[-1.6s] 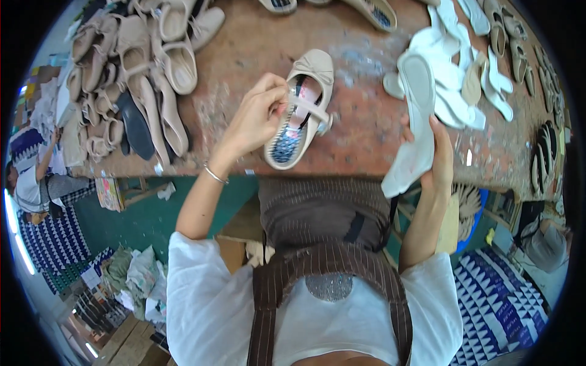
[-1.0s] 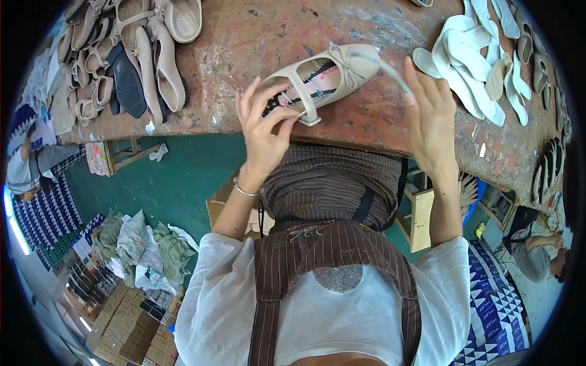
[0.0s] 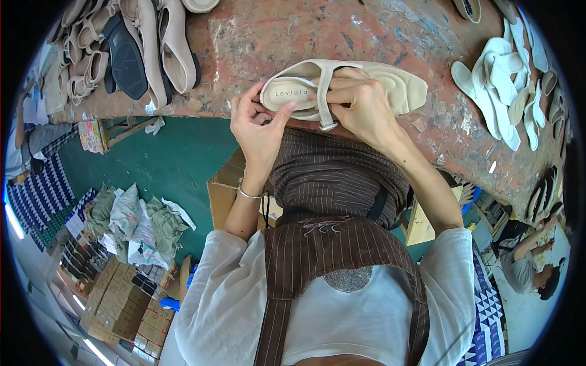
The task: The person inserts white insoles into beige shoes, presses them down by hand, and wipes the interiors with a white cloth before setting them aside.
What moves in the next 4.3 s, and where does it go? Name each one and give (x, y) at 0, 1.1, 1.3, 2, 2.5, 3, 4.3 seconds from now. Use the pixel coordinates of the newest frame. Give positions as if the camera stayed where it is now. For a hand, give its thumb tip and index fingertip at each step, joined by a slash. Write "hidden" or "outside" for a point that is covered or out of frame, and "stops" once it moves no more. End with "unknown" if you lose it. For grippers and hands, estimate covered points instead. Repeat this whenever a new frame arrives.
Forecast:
beige shoe with bow and strap: (328, 91) (370, 81) (357, 58) (361, 59) (360, 60) (361, 59) hidden
white and beige insole: (346, 91) (375, 77) (364, 100) (363, 74) (362, 68) hidden hidden
left hand: (296, 104)/(264, 82) (336, 126)/(324, 131) (372, 148)/(371, 122) (364, 137)/(368, 112) (363, 138)/(366, 120) (365, 136)/(369, 120) outside
right hand: (330, 105)/(316, 96) (386, 35)/(410, 10) (376, 113)/(375, 94) (349, 104)/(350, 68) (331, 98)/(352, 59) (317, 78)/(355, 46) (554, 145)/(557, 139)

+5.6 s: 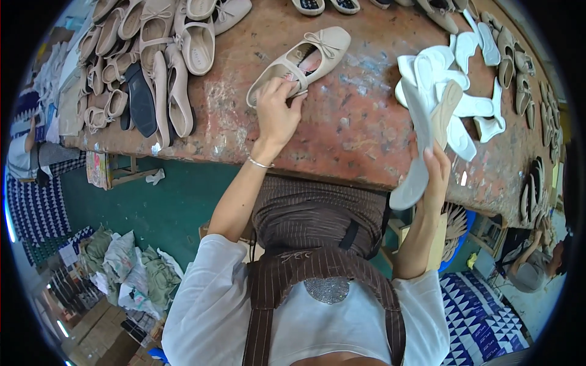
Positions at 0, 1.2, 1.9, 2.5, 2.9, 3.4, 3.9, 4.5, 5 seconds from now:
beige shoe with bow and strap: (300, 66) (295, 132) (300, 117) (314, 99) (318, 99) (319, 96) (309, 97) (113, 1) hidden
white and beige insole: (418, 146) (309, 132) (311, 108) (309, 106) (313, 97) (319, 88) hidden hidden hidden
white and beige insole: (445, 113) (445, 113) (445, 113) (445, 113) (445, 113) (445, 113) (445, 113) (435, 120) (448, 137)
left hand: (303, 99)/(293, 87) (258, 130)/(250, 125) (264, 140)/(261, 144) (337, 174)/(338, 153) (334, 170)/(336, 152) (332, 168)/(334, 152) (329, 162)/(330, 146) (152, 13)/(125, 1) (421, 138)/(435, 116)
right hand: (427, 151)/(419, 132) (297, 147)/(283, 137) (327, 116)/(322, 102) (315, 111)/(312, 92) (319, 109)/(318, 90) (317, 108)/(313, 93) (305, 103)/(307, 105) (423, 117)/(456, 109) (452, 148)/(458, 127)

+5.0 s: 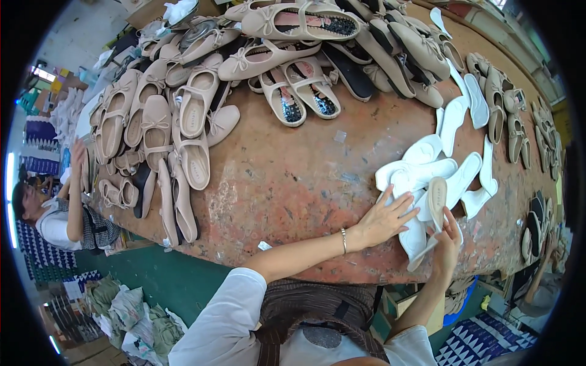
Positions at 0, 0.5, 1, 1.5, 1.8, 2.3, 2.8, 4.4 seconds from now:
beige shoe with bow and strap: (419, 50) (419, 50) (419, 50) (421, 57) (336, 203) (298, 251) (290, 252) (314, 229)
white and beige insole: (434, 220) (453, 237) (516, 299) (390, 280) (415, 266) (355, 256) (311, 245) hidden
left hand: (406, 230)/(418, 207) (412, 228)/(420, 206) (414, 217)/(419, 191) (415, 62)/(402, 57) (320, 172)/(332, 156) (267, 239)/(254, 219) (275, 258)/(258, 237) (322, 278)/(324, 259)
right hand: (437, 234)/(444, 208) (465, 250)/(472, 219) (512, 310)/(536, 288) (408, 266)/(401, 248) (431, 266)/(408, 255) (348, 270)/(338, 260) (301, 259)/(290, 254) (319, 229)/(316, 209)

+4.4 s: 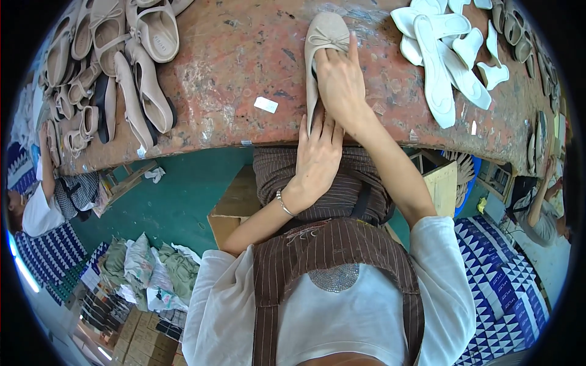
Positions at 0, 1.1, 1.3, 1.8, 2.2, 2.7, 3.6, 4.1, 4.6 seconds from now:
beige shoe with bow and strap: hidden hidden hidden hidden hidden (308, 101) (291, 102) (290, 105) (296, 105)
white and beige insole: (435, 71) (435, 71) (435, 71) (424, 81) (451, 94) (410, 93) (314, 102) stops
right hand: (328, 78)/(320, 54) (315, 67)/(318, 60) (319, 70)/(318, 63) (426, 85)/(442, 71) (455, 93)/(450, 74) (420, 116)/(413, 89) (298, 117)/(290, 109) (294, 121)/(273, 113) (314, 125)/(303, 115)

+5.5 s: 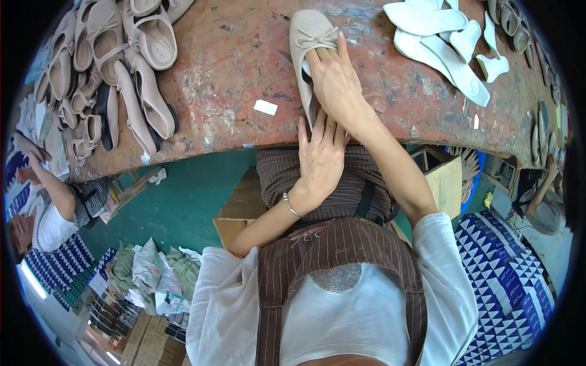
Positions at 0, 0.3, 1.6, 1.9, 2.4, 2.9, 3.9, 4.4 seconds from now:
beige shoe with bow and strap: hidden hidden hidden hidden (321, 93) (308, 104) (300, 98) (303, 104)
white and beige insole: (425, 19) (425, 19) (427, 25) (463, 55) (384, 87) (364, 103) (323, 106) (321, 110)
right hand: (320, 73)/(313, 58) (326, 78)/(323, 58) (430, 25)/(454, 26) (472, 53)/(465, 34) (397, 107)/(388, 83) (352, 119)/(341, 108) (300, 111)/(295, 105) (298, 125)/(281, 112)

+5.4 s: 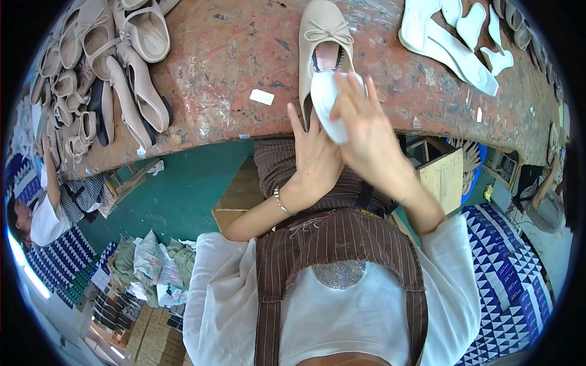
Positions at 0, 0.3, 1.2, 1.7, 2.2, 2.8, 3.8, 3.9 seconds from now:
beige shoe with bow and strap: outside outside outside outside outside (317, 68) (297, 78) (297, 79)
white and beige insole: (331, 102) (319, 64) hidden hidden hidden hidden hidden hidden
white and beige insole: (417, 20) (417, 20) (417, 20) (417, 20) (495, 49) (401, 75) (321, 81) (321, 82)
left hand: (348, 141)/(343, 107) (341, 131)/(337, 105) (337, 126)/(334, 105) (84, 65)/(83, 75) outside (253, 79)/(229, 68) (264, 87)/(252, 84) (263, 86)/(253, 84)
right hand: (341, 114)/(338, 101) (330, 75)/(324, 52) (324, 65)/(327, 56) (442, 40)/(415, 9) (506, 33)/(495, 14) (407, 92)/(395, 65) (317, 99)/(298, 93) (315, 100)/(297, 93)

